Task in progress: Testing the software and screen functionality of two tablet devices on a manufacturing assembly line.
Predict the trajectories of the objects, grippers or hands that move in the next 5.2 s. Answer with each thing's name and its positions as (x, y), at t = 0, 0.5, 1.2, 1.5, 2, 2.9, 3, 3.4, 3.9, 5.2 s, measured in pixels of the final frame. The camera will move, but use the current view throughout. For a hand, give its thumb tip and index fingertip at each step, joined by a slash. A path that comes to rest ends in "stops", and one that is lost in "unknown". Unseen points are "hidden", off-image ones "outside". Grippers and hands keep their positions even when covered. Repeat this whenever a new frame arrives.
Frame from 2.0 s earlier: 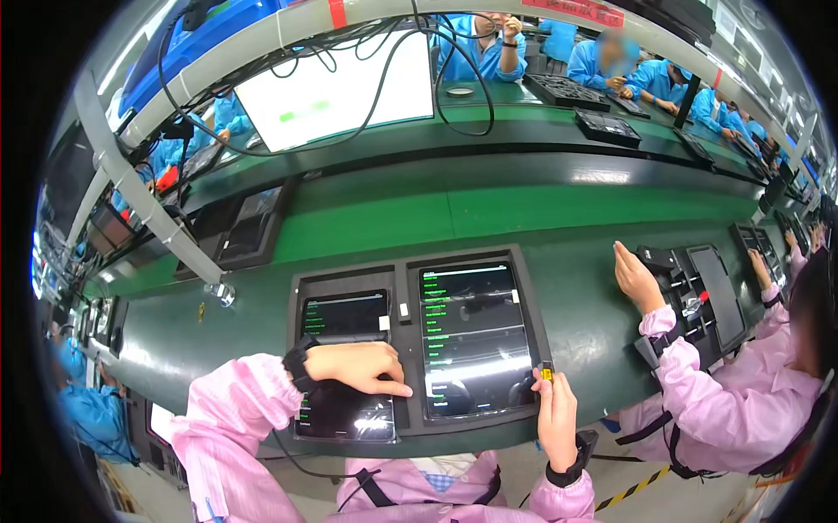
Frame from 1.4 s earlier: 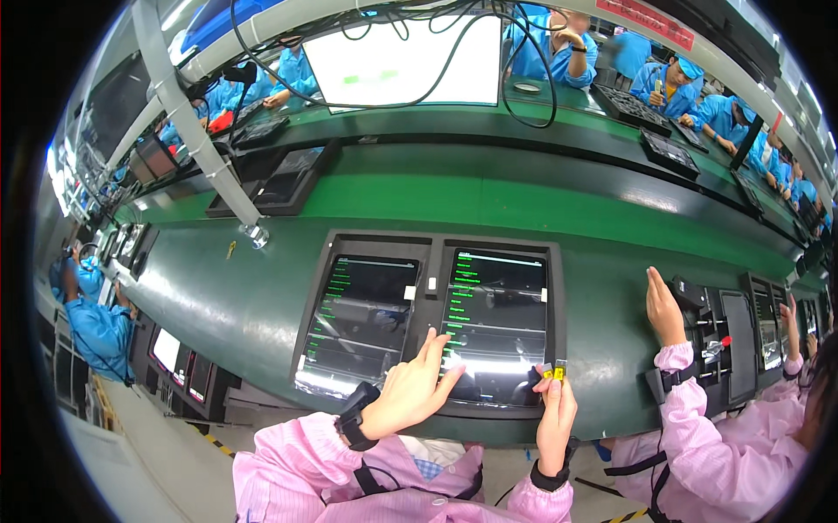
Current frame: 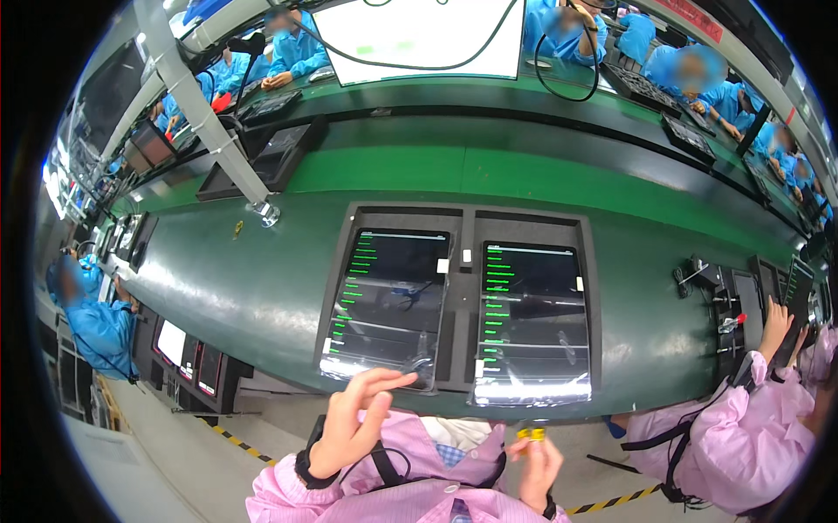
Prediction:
test card with yellow tab: (538, 433) (423, 409) (412, 399) stops
test card with yellow tab: (524, 434) (416, 412) (406, 402) (408, 402) hidden hidden hidden hidden (471, 432) (576, 408)
left hand: (385, 396)/(391, 375) (333, 417)/(341, 406) (340, 428)/(348, 414) (350, 428)/(357, 413) (409, 410)/(415, 379) (407, 397)/(418, 383) (408, 396)/(417, 381) (410, 393)/(418, 381) (376, 389)/(367, 352) (369, 405)/(371, 379)
right hand: (532, 440)/(513, 447) (427, 422)/(409, 420) (423, 410)/(403, 410) (424, 410)/(404, 410) (427, 407)/(409, 407) (441, 397)/(435, 397) (442, 396)/(436, 397) (444, 396)/(437, 393) (476, 437)/(483, 416) (579, 413)/(563, 417)

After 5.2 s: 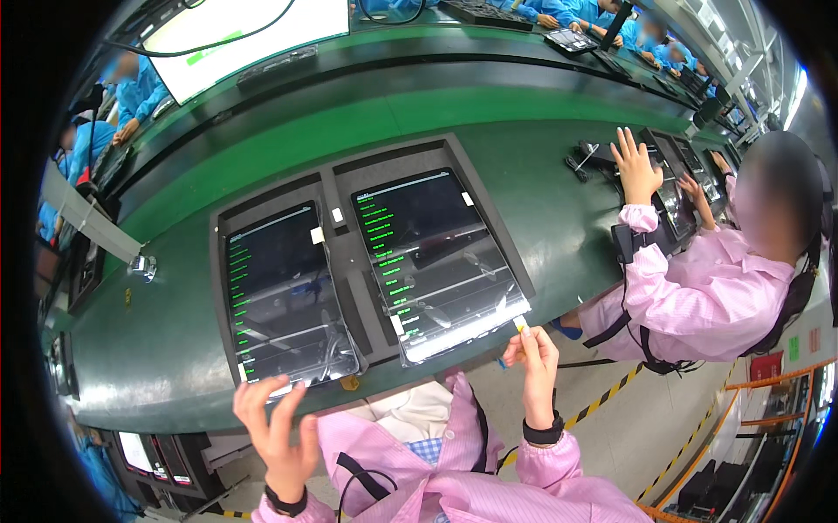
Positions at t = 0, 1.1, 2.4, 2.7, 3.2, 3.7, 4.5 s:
left hand: (307, 418)/(295, 388) (402, 182)/(373, 193) (324, 365)/(308, 293) (227, 415)/(226, 376) (252, 393)/(252, 361) (263, 457)/(265, 414) (177, 424)/(174, 405)
right hand: (527, 329)/(513, 341) (512, 330)/(518, 297) (459, 349)/(445, 322) (439, 343)/(426, 321) (420, 402)/(402, 386) (315, 504)/(288, 456) (379, 457)/(342, 420)

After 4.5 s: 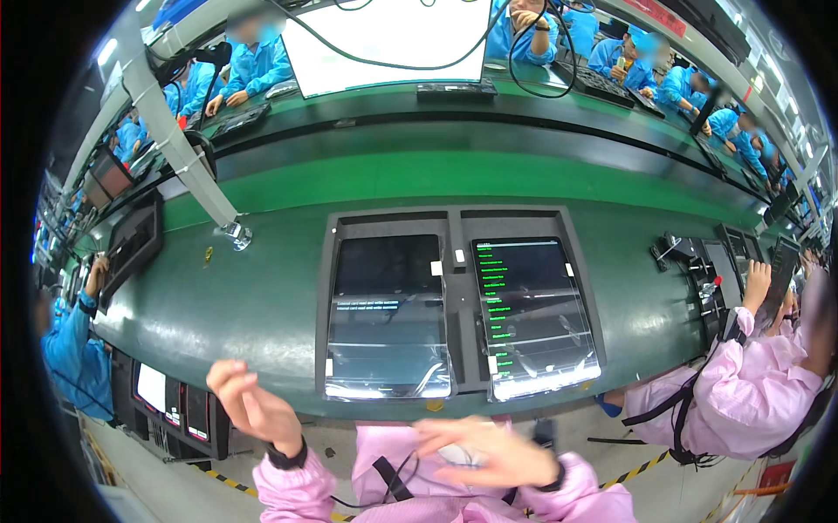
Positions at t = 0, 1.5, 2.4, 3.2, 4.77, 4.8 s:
left hand: (250, 393)/(253, 375) (347, 346)/(358, 337) (409, 405)/(418, 377) (373, 324)/(379, 309) (460, 425)/(467, 378) (472, 433)/(479, 386)
right hand: (445, 471)/(424, 432) (600, 312)/(573, 309) (586, 368)/(591, 325) (565, 330)/(566, 309) (616, 364)/(617, 356) (611, 368)/(611, 360)

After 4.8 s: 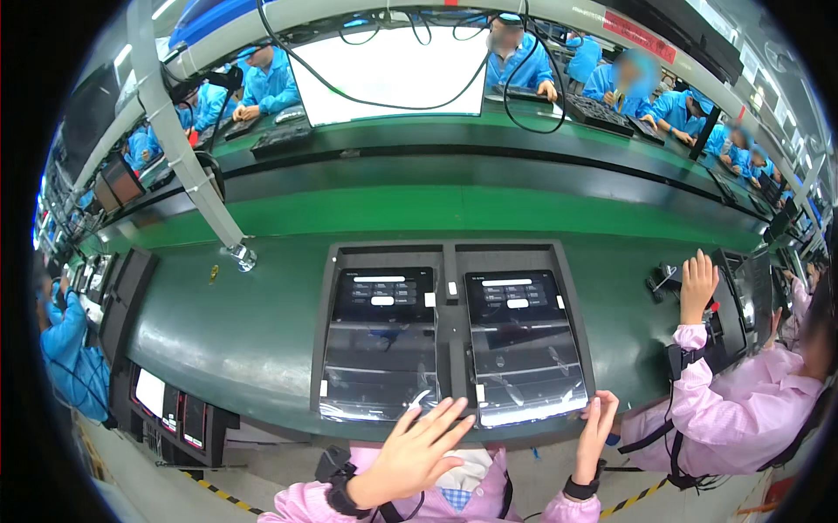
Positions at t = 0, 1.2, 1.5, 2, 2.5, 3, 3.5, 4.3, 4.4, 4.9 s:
black foam tray: (453, 332) (453, 332) (453, 332) (453, 332) (453, 332) (451, 307) (453, 307) (447, 248) (442, 228) (421, 185)
black tablet: (381, 341) (381, 341) (381, 341) (381, 341) (381, 341) (382, 296) (389, 299) (386, 253) (386, 227) (373, 184)
black tablet: (524, 346) (524, 346) (524, 346) (524, 346) (524, 346) (517, 327) (520, 323) (507, 245) (497, 223) (466, 181)
test card with yellow tab: (423, 429) (423, 429) (424, 427) (425, 427) (533, 436) (542, 377) (590, 350) (594, 365) (591, 364) (581, 357)
test card with yellow tab: hidden hidden hidden hidden hidden (532, 386) (577, 357) (578, 373) (577, 372) (571, 366)
left hand: (458, 457)/(467, 412) (411, 425)/(418, 390) (411, 426)/(418, 393) unknown
right hand: (602, 397)/(603, 389) (446, 460)/(441, 448) (433, 436)/(437, 424) (433, 432)/(431, 429) (520, 446)/(515, 447) (539, 387)/(537, 387) (580, 364)/(572, 365) (595, 375)/(584, 386) (595, 374)/(583, 385) (586, 367)/(576, 372)

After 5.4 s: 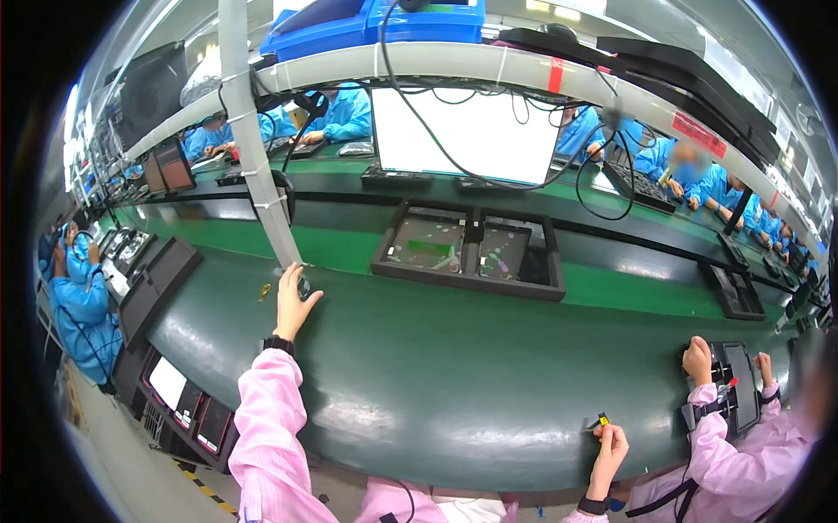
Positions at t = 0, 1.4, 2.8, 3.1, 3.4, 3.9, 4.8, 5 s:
test card with yellow tab: (604, 420) (626, 412) (601, 420) (606, 416) (637, 386) (642, 346) (654, 362) (661, 362)
test card with yellow tab: (594, 426) (618, 420) (594, 426) (598, 423) hidden hidden hidden hidden
left hand: (317, 289)/(297, 265) (315, 291)/(295, 271) (305, 290)/(289, 273) (301, 288)/(280, 267) (354, 273)/(340, 258) (584, 307)/(591, 290) (672, 318)/(675, 303) (671, 316)/(671, 303)
right hand: (608, 426)/(600, 432) (663, 377)/(667, 368) (604, 427)/(597, 428) (609, 422)/(602, 422) (637, 393)/(631, 393) (643, 352)/(637, 354) (654, 367)/(647, 366) (660, 369)/(653, 367)

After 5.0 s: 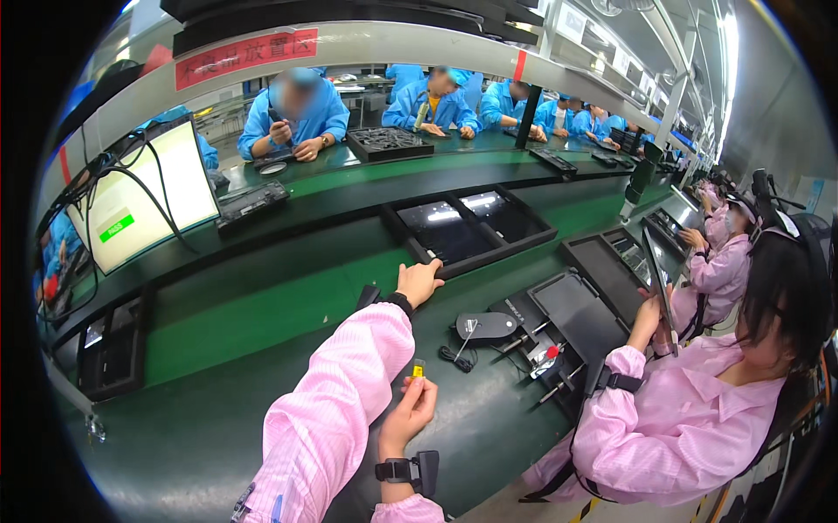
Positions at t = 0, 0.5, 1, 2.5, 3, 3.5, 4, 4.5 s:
test card with yellow tab: (418, 370) (436, 368) (423, 363) (329, 514) (347, 520) (351, 506) outside (397, 519)
test card with yellow tab: hidden hidden hidden hidden hidden (361, 517) outside hidden
black foam tray: (469, 225) (398, 245) (235, 396) (210, 492) stops
black tablet: (443, 231) (367, 252) (202, 412) (163, 499) (163, 499) (163, 499) (163, 499) (177, 497)
black tablet: (503, 216) (443, 232) (268, 367) (256, 488) (250, 487) (261, 499) (255, 505) (255, 505)
left hand: (443, 283)/(438, 266) (369, 308)/(367, 290) (244, 490)/(240, 472) (247, 511)/(219, 490) (234, 514)/(243, 502) outside/(265, 517) (186, 513)/(191, 500) (218, 517)/(210, 498)
right hand: (417, 380)/(409, 380) (437, 378)/(428, 377) (429, 376)/(416, 374) outside outside outside/(357, 520) outside outside

